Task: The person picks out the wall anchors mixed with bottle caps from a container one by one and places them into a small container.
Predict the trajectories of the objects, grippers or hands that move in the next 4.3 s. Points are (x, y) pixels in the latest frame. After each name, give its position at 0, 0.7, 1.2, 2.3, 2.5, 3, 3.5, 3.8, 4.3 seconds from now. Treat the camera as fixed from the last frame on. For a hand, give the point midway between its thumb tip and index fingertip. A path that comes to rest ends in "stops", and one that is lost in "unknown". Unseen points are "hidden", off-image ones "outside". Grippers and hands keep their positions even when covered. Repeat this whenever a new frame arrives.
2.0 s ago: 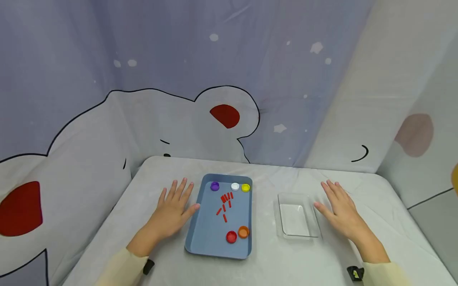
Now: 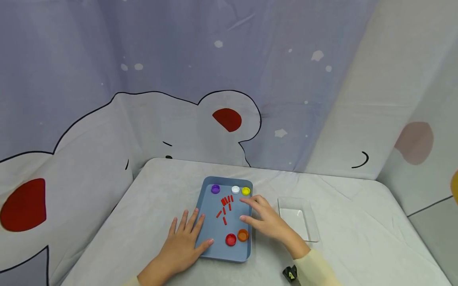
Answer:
red wall anchor: (225, 221) (225, 221) (225, 221) (225, 221) (225, 222) (226, 219) (230, 213) (238, 209) (254, 204)
right hand: (237, 207) (223, 215) (221, 221) (221, 221) (222, 221) (223, 218) (227, 213) (234, 209) (250, 204)

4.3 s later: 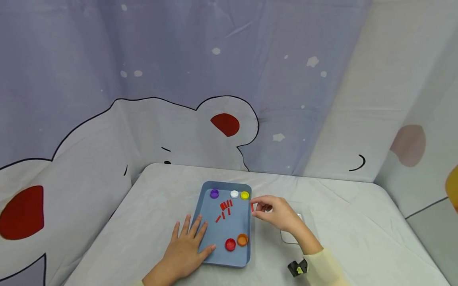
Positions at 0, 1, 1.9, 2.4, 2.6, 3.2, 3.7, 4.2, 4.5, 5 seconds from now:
red wall anchor: (253, 207) (282, 208) (292, 224) stops
right hand: (249, 207) (278, 208) (287, 208) (279, 207) (272, 207) (255, 208) (242, 211) (232, 213) (227, 213) (221, 216)

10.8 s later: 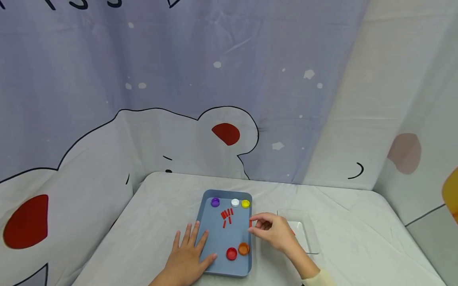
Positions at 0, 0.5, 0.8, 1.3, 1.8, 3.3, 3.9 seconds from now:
red wall anchor: (251, 224) (269, 219) (278, 219) (293, 220) (302, 221) (293, 246) (293, 246)
right hand: (247, 225) (264, 220) (274, 220) (288, 221) (297, 220) (277, 217) (263, 217)

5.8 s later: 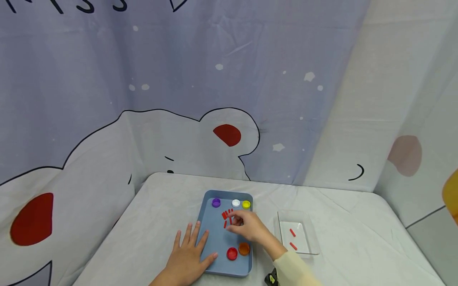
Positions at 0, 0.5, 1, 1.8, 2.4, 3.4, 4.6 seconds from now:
red wall anchor: (225, 225) (225, 225) (225, 224) (226, 224) (225, 224) (226, 226) (253, 226)
right hand: (226, 222) (223, 224) (223, 223) (223, 224) (222, 225) (223, 226) (249, 227)

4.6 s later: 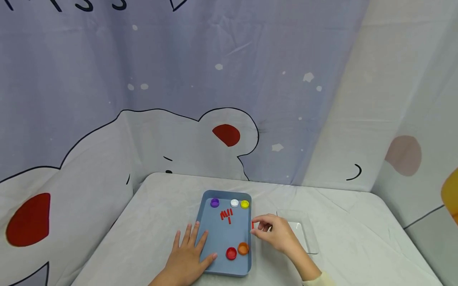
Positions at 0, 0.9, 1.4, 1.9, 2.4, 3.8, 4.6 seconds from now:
red wall anchor: (253, 226) (267, 222) (279, 219) (287, 218) (288, 217) (281, 232) hidden
right hand: (248, 226) (263, 223) (275, 219) (283, 218) (284, 217) (265, 212) (251, 211)

